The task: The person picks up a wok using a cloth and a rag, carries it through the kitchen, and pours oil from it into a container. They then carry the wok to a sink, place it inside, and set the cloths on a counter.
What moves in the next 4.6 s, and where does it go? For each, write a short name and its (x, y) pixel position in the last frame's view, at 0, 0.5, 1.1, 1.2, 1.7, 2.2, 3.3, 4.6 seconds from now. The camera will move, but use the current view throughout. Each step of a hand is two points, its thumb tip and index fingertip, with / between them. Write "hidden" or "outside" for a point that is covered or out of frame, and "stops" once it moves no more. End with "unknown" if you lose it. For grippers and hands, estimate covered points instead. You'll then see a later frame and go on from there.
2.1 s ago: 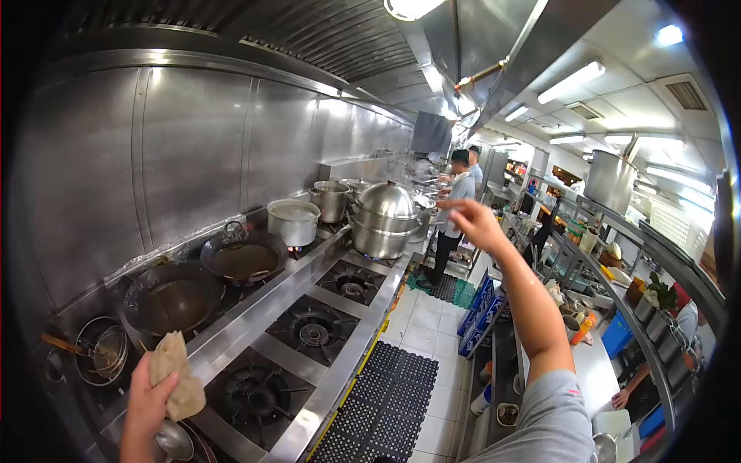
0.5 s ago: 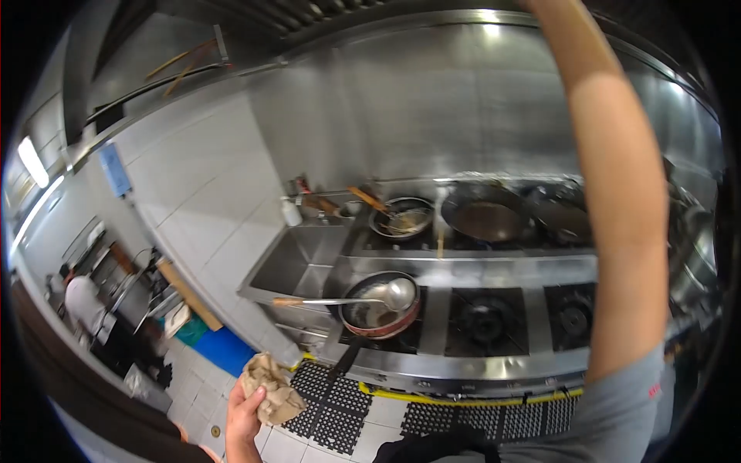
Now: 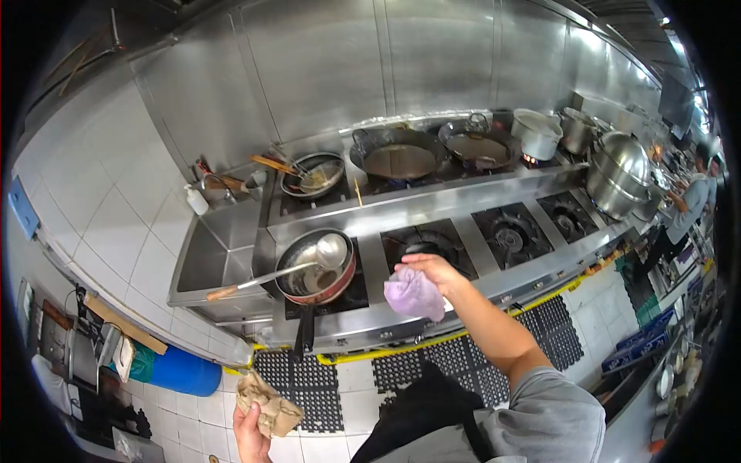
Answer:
large black two-handled wok: (398, 156) (398, 156) (398, 156) (398, 156) (398, 156) (398, 157) (412, 178) (241, 412)
crumpled beige rag: (269, 405) (308, 353) (324, 216) (321, 194) (345, 123) (354, 135) (337, 167) outside
light purple cloth: (413, 294) (471, 246) (464, 212) (462, 191) (449, 172) (440, 161) (479, 164) (257, 310)
left hand: (254, 404)/(254, 389) (293, 346)/(295, 336) (318, 205)/(308, 205) (316, 183)/(310, 183) (347, 127)/(339, 121) (359, 121)/(355, 131) (338, 148)/(342, 152) outside
right hand: (410, 264)/(403, 258) (486, 229)/(465, 229) (458, 203)/(452, 207) (457, 185)/(454, 189) (450, 163)/(443, 167) (447, 151)/(440, 161) (478, 152)/(475, 160) (241, 303)/(240, 309)

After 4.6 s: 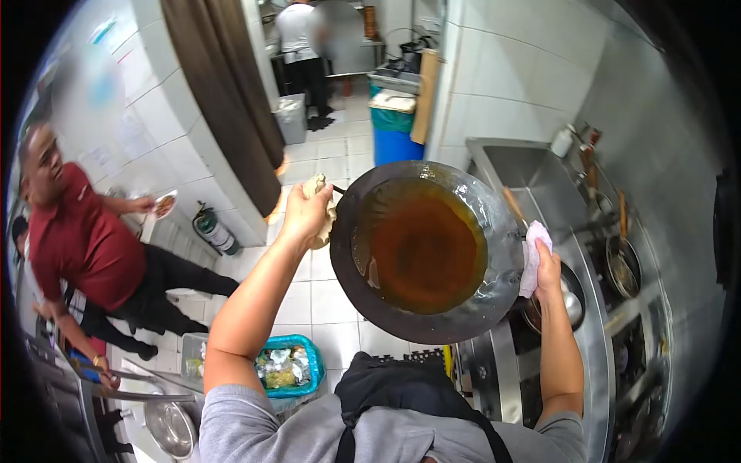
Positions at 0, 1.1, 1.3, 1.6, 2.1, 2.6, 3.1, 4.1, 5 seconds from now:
large black two-handled wok: (426, 251) (365, 266) (358, 279) (330, 289) (267, 269) (211, 233) (153, 243) (93, 271) (70, 320)
crumpled beige rag: (321, 211) (272, 306) (274, 329) (261, 349) (209, 328) (178, 296) (127, 292) (80, 304) (65, 344)
light purple cloth: (533, 258) (441, 210) (426, 214) (393, 217) (310, 196) (226, 167) (165, 185) (93, 230) (62, 289)
left hand: (331, 185)/(322, 189) (263, 283)/(270, 286) (261, 306)/(268, 309) (241, 327)/(248, 330) (196, 313)/(201, 313) (161, 287)/(167, 288) (116, 286)/(121, 287) (74, 302)/(76, 303) (61, 345)/(63, 344)
right hand: (539, 240)/(529, 238) (435, 196)/(433, 206) (419, 201)/(418, 211) (385, 206)/(385, 217) (297, 180)/(298, 193) (215, 162)/(218, 169) (156, 181)/(160, 188) (88, 229)/(91, 233) (57, 290)/(60, 294)

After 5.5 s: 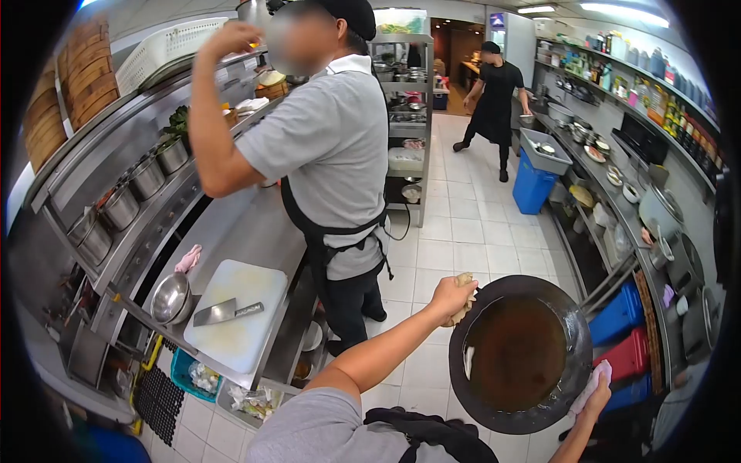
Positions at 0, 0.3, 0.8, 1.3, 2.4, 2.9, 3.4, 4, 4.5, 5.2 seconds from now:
large black two-handled wok: (520, 353) (543, 302) (542, 236) (530, 185) (497, 129) (503, 125) (505, 114) (512, 100) (505, 91) (488, 78)
crumpled beige rag: (463, 297) (484, 265) (495, 211) (492, 165) (466, 119) (472, 117) (480, 105) (490, 95) (488, 85) (473, 75)
light purple cloth: (592, 387) (606, 317) (593, 246) (576, 193) (530, 136) (530, 129) (532, 120) (534, 105) (526, 96) (504, 81)
left hand: (476, 282)/(472, 291) (494, 247)/(491, 257) (498, 196)/(498, 204) (493, 158)/(494, 162) (466, 113)/(466, 115) (472, 110)/(472, 113) (480, 101)/(481, 102) (491, 91)/(491, 92) (489, 82)/(489, 83) (472, 72)/(472, 73)
right hand: (606, 370)/(599, 368) (615, 301)/(607, 301) (596, 235)/(590, 238) (576, 184)/(573, 189) (529, 129)/(529, 133) (530, 124)/(529, 127) (532, 115)/(531, 118) (535, 101)/(534, 104) (527, 93)/(526, 96) (504, 78)/(503, 80)

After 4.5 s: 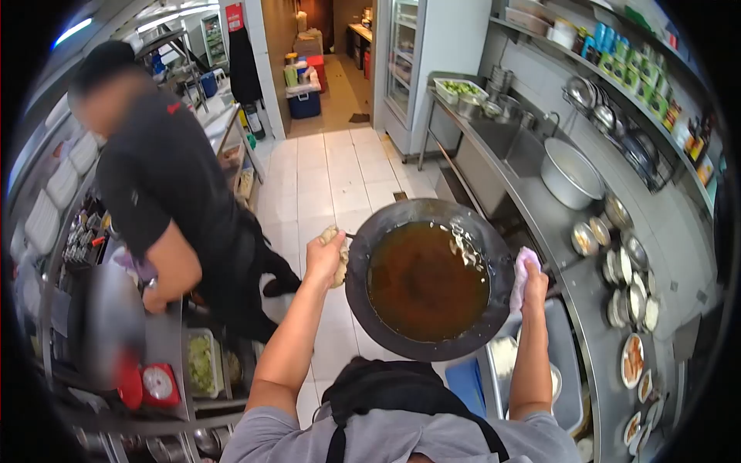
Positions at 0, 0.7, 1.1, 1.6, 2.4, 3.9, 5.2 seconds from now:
large black two-handled wok: (430, 279) (356, 119) (321, 91) (290, 72) (247, 66) (197, 76) (176, 75)
crumpled beige rag: (338, 256) (301, 124) (281, 94) (259, 81) (227, 77) (181, 83) (163, 83)
light purple cloth: (522, 278) (412, 111) (367, 82) (321, 61) (265, 56) (213, 68) (189, 66)
left hand: (342, 231)/(343, 237) (300, 111)/(301, 115) (279, 86)/(280, 89) (257, 75)/(258, 77) (223, 74)/(223, 75) (179, 81)/(180, 82) (162, 81)/(163, 82)
right hand: (529, 260)/(521, 265) (411, 100)/(410, 108) (365, 72)/(365, 77) (319, 55)/(318, 59) (263, 53)/(263, 56) (212, 65)/(212, 67) (188, 64)/(189, 66)

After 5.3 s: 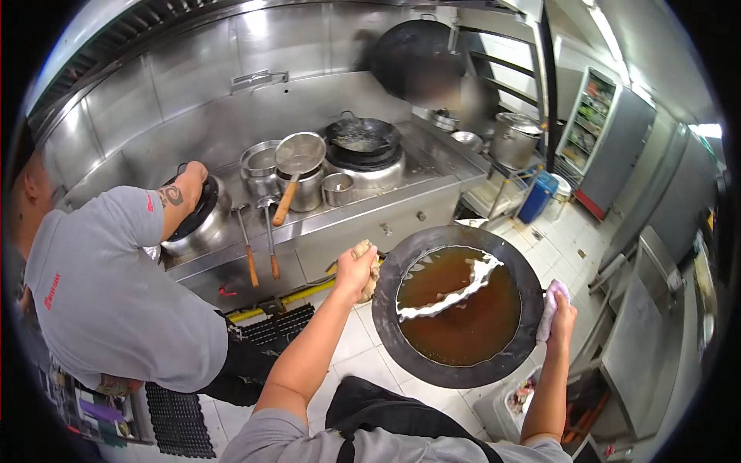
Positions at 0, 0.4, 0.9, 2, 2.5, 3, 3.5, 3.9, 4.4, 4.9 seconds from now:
large black two-handled wok: (457, 306) (387, 209) (333, 162) (312, 152) stops
crumpled beige rag: (368, 271) (312, 189) (272, 172) (259, 161) stops
light purple cloth: (551, 309) (473, 206) (387, 143) (353, 133) (355, 132) (354, 127) (350, 122) (349, 119) (349, 117) (356, 123)
left hand: (375, 247)/(376, 253) (313, 170)/(315, 175) (267, 155)/(270, 158) (254, 148)/(257, 152) stops
right hand: (560, 292)/(551, 295) (476, 188)/(470, 193) (384, 132)/(382, 137) (349, 125)/(347, 131) (350, 124)/(348, 129) (349, 119)/(347, 124) (347, 116)/(344, 120) (345, 114)/(342, 118) (345, 112)/(342, 116) (352, 114)/(349, 119)

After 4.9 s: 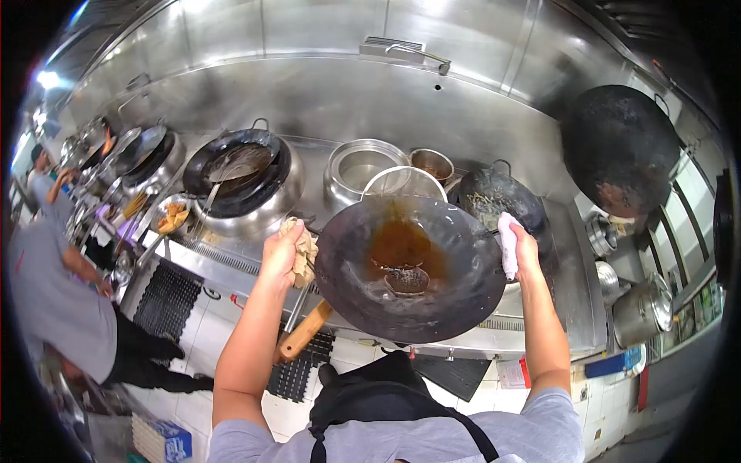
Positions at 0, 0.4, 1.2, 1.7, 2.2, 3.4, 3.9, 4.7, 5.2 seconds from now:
large black two-handled wok: (410, 269) (418, 302) (476, 459) (573, 457) (593, 435) (565, 382) (567, 377) (570, 371) (567, 380)
crumpled beige rag: (302, 251) (299, 338) outside (532, 456) (566, 424) (546, 374) (548, 366) (554, 363) (548, 380)
light purple cloth: (508, 244) (503, 238) (548, 389) (603, 447) (613, 438) (580, 385) (582, 377) (584, 374) (581, 386)
left hand: (301, 221)/(306, 228) (284, 309)/(289, 310) outside (544, 442)/(539, 439) (572, 413)/(568, 413) (547, 364)/(544, 364) (548, 357)/(546, 356) (553, 352)/(552, 351) (547, 370)/(547, 370)
right hand: (513, 223)/(503, 226) (506, 215)/(494, 220) (558, 373)/(545, 376) (614, 437)/(606, 440) (620, 430)/(613, 434) (586, 376)/(581, 384) (586, 368)/(581, 373) (585, 365)/(582, 368) (586, 377)/(580, 385)

